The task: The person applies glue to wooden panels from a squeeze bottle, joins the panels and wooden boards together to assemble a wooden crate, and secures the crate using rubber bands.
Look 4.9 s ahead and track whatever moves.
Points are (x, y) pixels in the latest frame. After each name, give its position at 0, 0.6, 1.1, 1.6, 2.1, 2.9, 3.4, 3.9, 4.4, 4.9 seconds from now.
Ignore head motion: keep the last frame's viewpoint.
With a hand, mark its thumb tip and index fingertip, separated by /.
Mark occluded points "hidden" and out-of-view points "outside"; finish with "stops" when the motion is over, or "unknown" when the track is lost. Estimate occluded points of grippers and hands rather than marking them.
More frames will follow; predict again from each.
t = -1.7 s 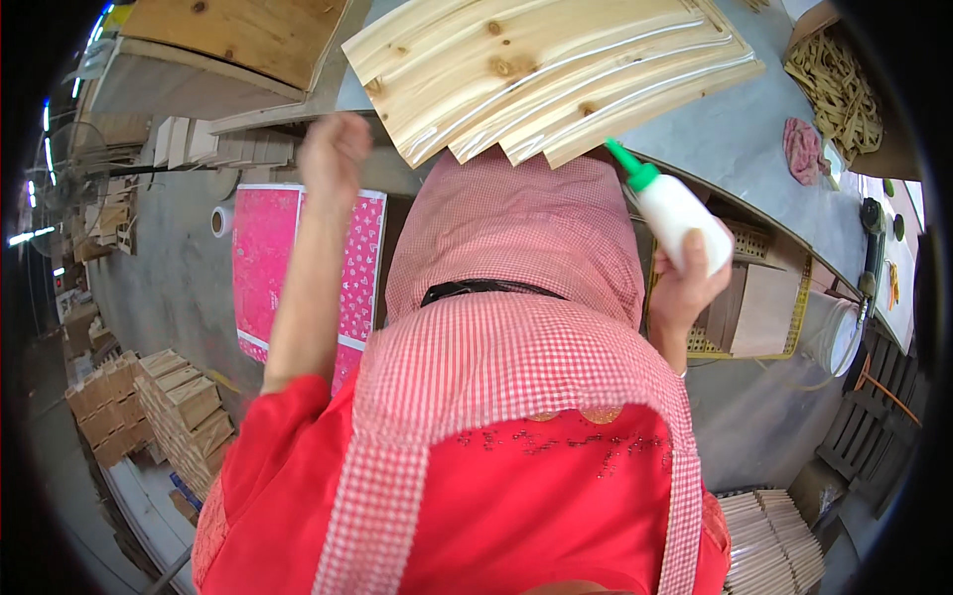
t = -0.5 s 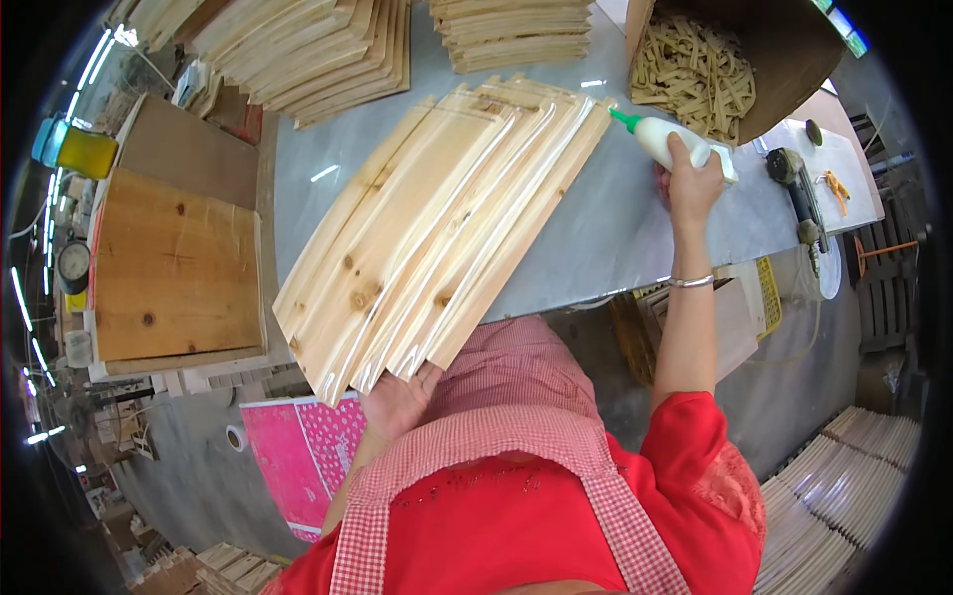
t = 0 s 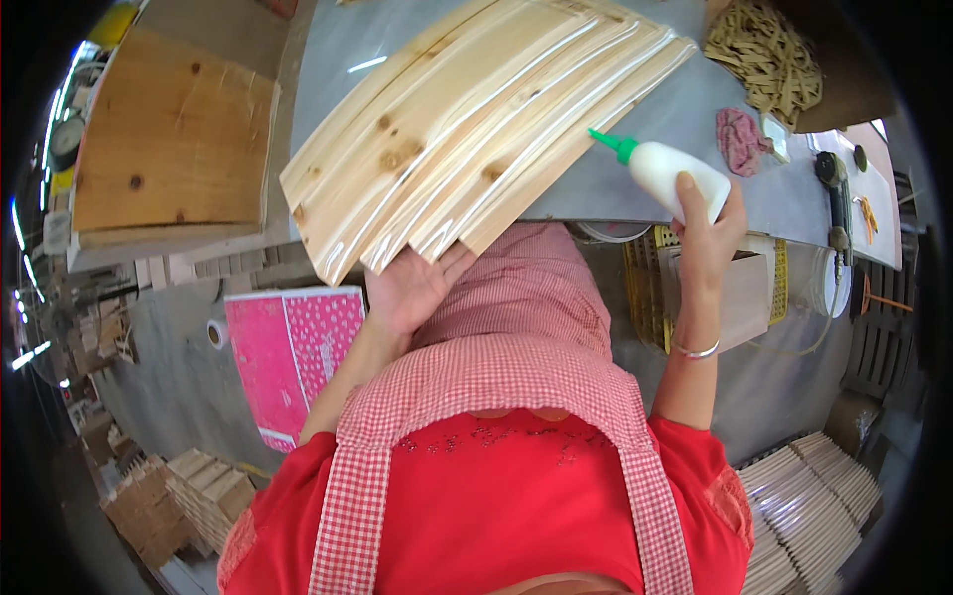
white glue bottle with green nozzle: (670, 177) (565, 271) (787, 205) (785, 193) stops
small clear bottle: hidden hidden hidden (61, 218) (59, 239) hidden hidden hidden hidden hidden
left hand: (378, 225)/(441, 209) (381, 222)/(450, 204) (401, 235)/(446, 216) (371, 281)/(397, 283) (34, 256)/(39, 260) unknown
right hand: (683, 175)/(694, 180) (586, 272)/(609, 246) (772, 215)/(791, 226) (786, 198)/(804, 202) (798, 163)/(818, 177) (766, 178)/(783, 190) (783, 245)/(797, 249) (776, 255)/(792, 256) (704, 195)/(723, 174) (633, 186)/(648, 162)

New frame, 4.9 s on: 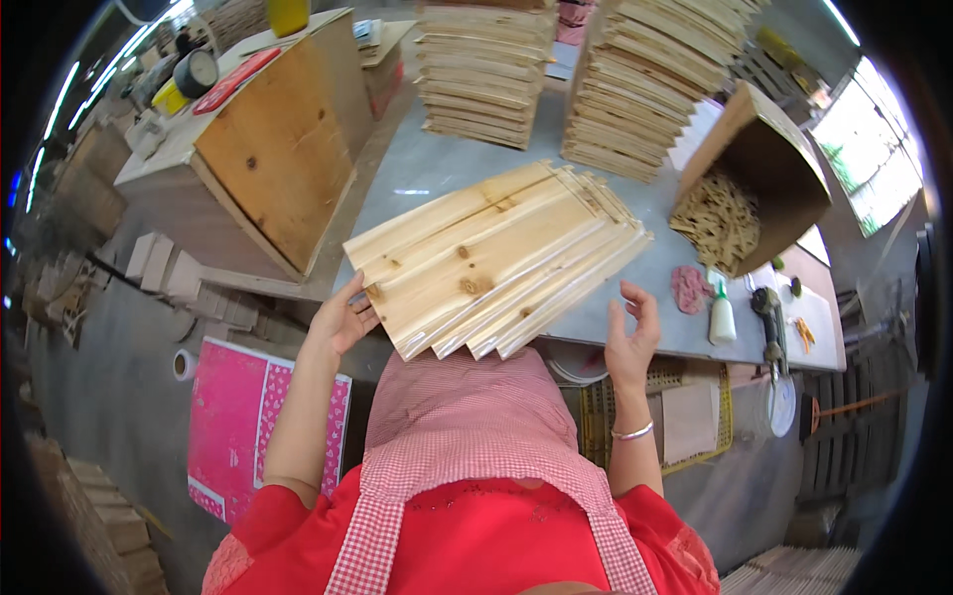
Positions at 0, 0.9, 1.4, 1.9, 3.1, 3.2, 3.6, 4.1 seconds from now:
wooden panel with several large knots: (469, 250) (380, 158) (367, 147) (395, 154) (411, 144) (392, 154) (360, 167) (393, 191)
pale framed wooden panel: (524, 287) (513, 239) (821, 160) hidden hidden hidden hidden hidden
framed wooden panel with a central knot: (551, 293) (551, 293) (551, 293) (551, 293) (552, 248) (549, 253) (444, 220) (466, 209)
light wooden panel with small knots: (578, 293) (578, 293) (578, 293) (578, 293) (578, 293) (578, 293) (578, 293) (556, 268)
left hand: (358, 273)/(371, 278) (272, 265)/(308, 213) (253, 277)/(290, 228) (302, 272)/(330, 228) (291, 284)/(313, 251) (283, 290)/(305, 257) (261, 322)/(288, 280) (307, 305)/(328, 286)
right hand: (616, 303)/(627, 288) (419, 294)/(424, 258) (892, 317)/(907, 275) unknown

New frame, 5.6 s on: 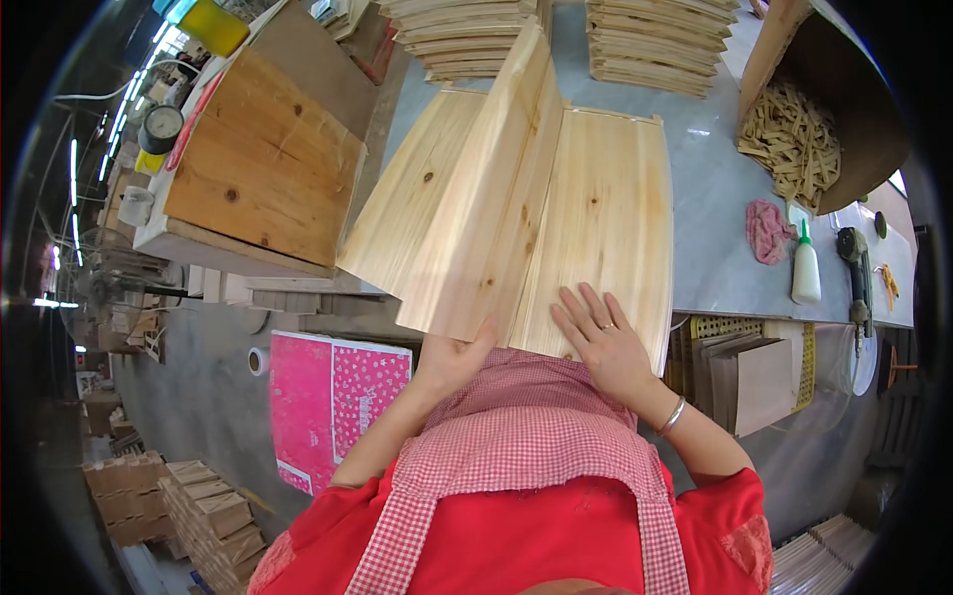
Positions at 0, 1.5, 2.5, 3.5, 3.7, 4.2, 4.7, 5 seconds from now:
wooden panel with several large knots: (484, 201) (476, 194) (484, 194) (503, 194) (503, 191) (517, 174) (533, 176) (510, 162)
small square plywood board: hidden (819, 409) (595, 78) (597, 68) (600, 67) (610, 63) stops
left hand: (490, 323)/(483, 298) (470, 310)/(462, 283) (484, 329)/(480, 312) (500, 343)/(488, 316) (502, 339)/(490, 316) (506, 327)/(496, 317) (522, 358)/(493, 339) (441, 256)/(440, 203)
right hand: (582, 348)/(561, 307) (814, 428)/(822, 421) (646, 75)/(639, 68) (609, 69)/(626, 58) (611, 66)/(627, 60) outside unknown

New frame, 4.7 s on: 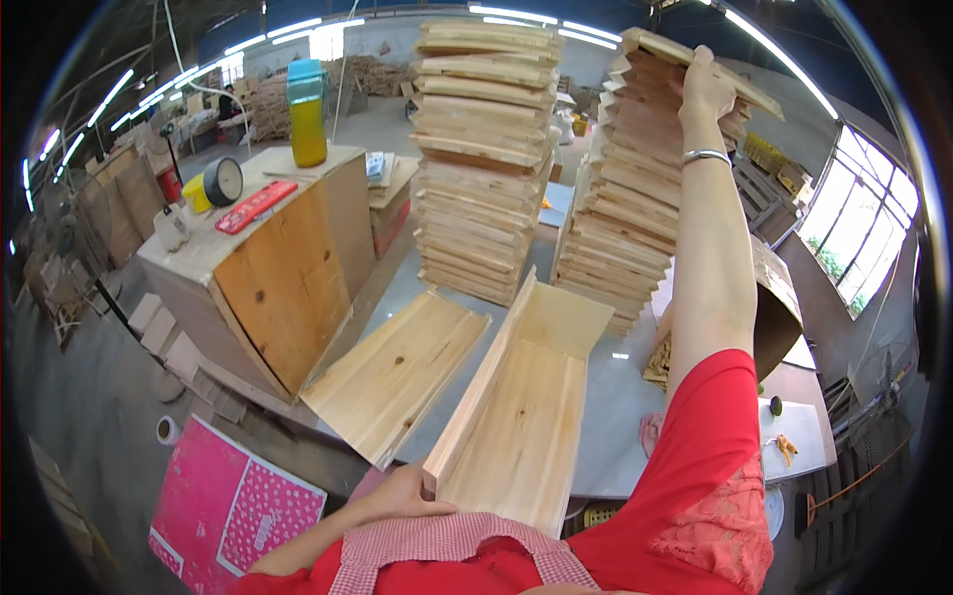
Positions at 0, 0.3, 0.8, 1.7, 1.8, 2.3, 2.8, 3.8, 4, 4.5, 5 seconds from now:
wooden panel with several large knots: (482, 379) (470, 366) (457, 378) (470, 407) (470, 408) (482, 407) (459, 404) (459, 404) (459, 404) (465, 386) (437, 481)
pale framed wooden panel: (700, 70) (743, 212) (663, 444) (616, 432) (615, 430) (608, 428) (625, 422) (504, 548) stops
framed wooden panel with a central knot: (396, 372) (396, 372) (396, 372) (396, 372) (396, 372) (396, 372) (396, 372) (554, 342) (571, 337) (553, 388) (549, 394)
small square plywood board: (566, 320) (566, 320) (566, 320) (559, 312) (557, 310) (550, 309) (539, 318) (539, 318) (539, 318) hidden hidden
left hand: (451, 509)/(427, 493) (403, 421)/(410, 382) (517, 259)/(509, 251) (542, 275)/(534, 276) (535, 276)/(528, 276) (549, 280)/(529, 275) (324, 428)/(327, 439) (538, 447)/(542, 420) (578, 459)/(569, 444) (462, 476)/(458, 416) (451, 472)/(461, 426)
right hand: (702, 50)/(693, 63) (723, 256)/(736, 243) (634, 521)/(662, 514) (589, 520)/(606, 507) (586, 520)/(603, 507) (583, 520)/(601, 501) (662, 503)/(668, 489) (595, 475)/(565, 424) (636, 453)/(613, 405) (597, 474)/(580, 439) (577, 476)/(561, 444)

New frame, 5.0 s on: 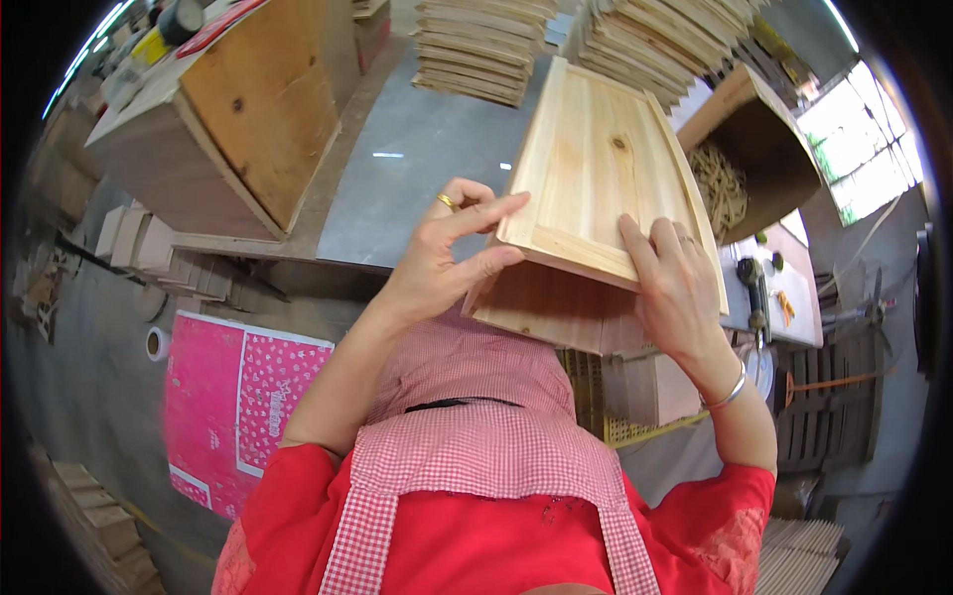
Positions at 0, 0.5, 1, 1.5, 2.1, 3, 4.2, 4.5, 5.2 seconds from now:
wooden panel with several large knots: (484, 283) (482, 279) (482, 283) (478, 281) (474, 281) (419, 310) (476, 266) (493, 254) hidden
pale framed wooden panel: (625, 324) (625, 324) (625, 324) (701, 311) (687, 321) (615, 348) hidden hidden hidden
framed wooden panel with a central knot: (608, 176) (591, 179) (588, 184) (594, 183) (592, 184) (564, 192) (597, 195) (598, 195) (612, 167)
left hand: (510, 262)/(522, 200) (498, 258)/(505, 200) (496, 263)/(505, 204) (486, 254)/(494, 204) (483, 252)/(495, 210) (442, 330)/(448, 305) (556, 114)/(544, 107) (556, 116)/(540, 109) (547, 109)/(544, 102)
right hand: (650, 265)/(635, 224) (626, 260)/(626, 229) (701, 316)/(721, 274) (695, 316)/(703, 278) (691, 315)/(702, 280) (600, 358)/(603, 338) (601, 64)/(575, 51) (560, 68)/(534, 58) (676, 249)/(682, 236)

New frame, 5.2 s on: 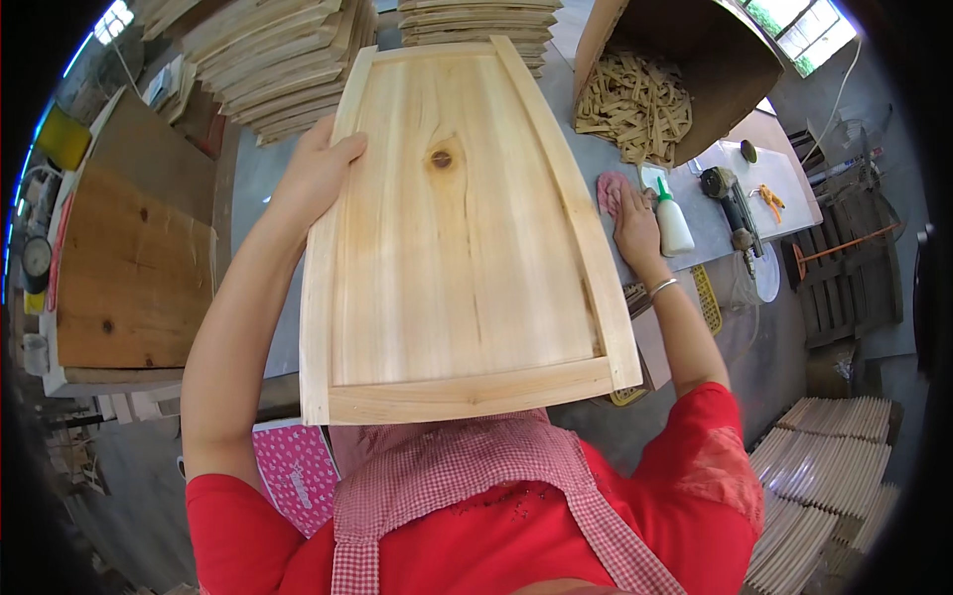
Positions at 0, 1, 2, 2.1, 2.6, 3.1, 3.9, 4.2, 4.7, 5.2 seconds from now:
tan rubber band: hidden (604, 68) (427, 356) (445, 390) (430, 307) (464, 243) (414, 343) (412, 244) (350, 245) hidden
left hand: (363, 137)/(366, 122) (353, 146)/(353, 126) (446, 388)/(465, 333) (362, 484)/(377, 469) (328, 404)/(308, 403) (354, 387)/(357, 361) (589, 364)/(635, 326) (601, 367)/(629, 335) (489, 446)/(507, 415) (348, 410)/(328, 351)
right hand: (619, 201)/(621, 182) (601, 87)/(601, 81) (492, 372)/(468, 354) (514, 437)/(489, 436) (645, 357)/(651, 365) (579, 340)/(575, 331) (589, 283)/(596, 272) (574, 101)/(582, 106) (605, 142)/(605, 134) (404, 59)/(425, 43)

